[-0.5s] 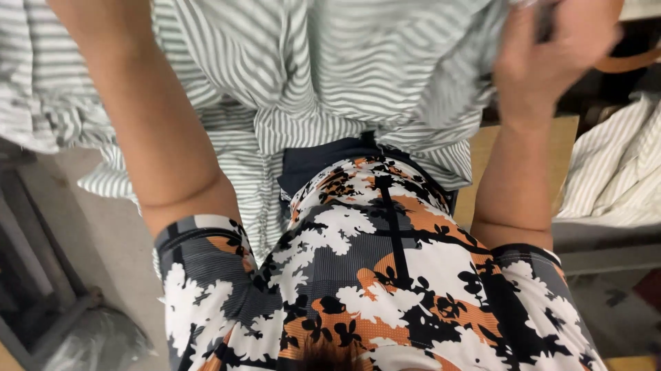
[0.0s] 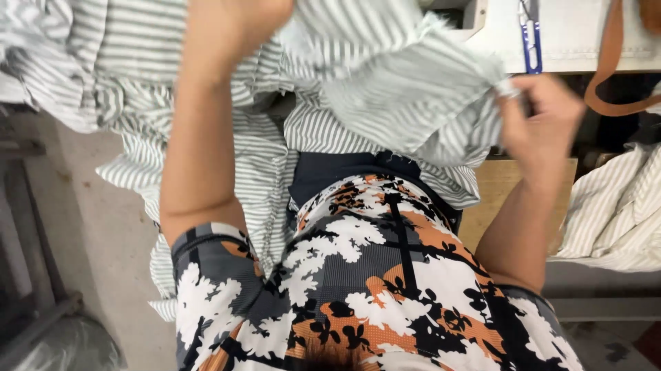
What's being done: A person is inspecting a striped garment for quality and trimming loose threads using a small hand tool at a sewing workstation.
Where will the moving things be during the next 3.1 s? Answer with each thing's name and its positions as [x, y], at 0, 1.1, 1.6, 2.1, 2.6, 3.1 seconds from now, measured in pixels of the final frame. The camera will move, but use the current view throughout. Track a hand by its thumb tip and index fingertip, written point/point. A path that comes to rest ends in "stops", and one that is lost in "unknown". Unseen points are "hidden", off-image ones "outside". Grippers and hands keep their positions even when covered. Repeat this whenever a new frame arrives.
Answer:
green and white striped garment: [393, 93] [370, 111] [384, 121] [391, 126] [385, 129] [376, 115]
left hand: [339, 13]/[339, 14] [345, 52]/[341, 49] [377, 94]/[377, 99] [338, 122]/[327, 113] [326, 102]/[327, 104] [289, 168]/[286, 149]
right hand: [507, 91]/[507, 90] [382, 100]/[393, 108] [383, 98]/[384, 92] [452, 82]/[452, 85] [431, 97]/[432, 101] [464, 61]/[469, 65]

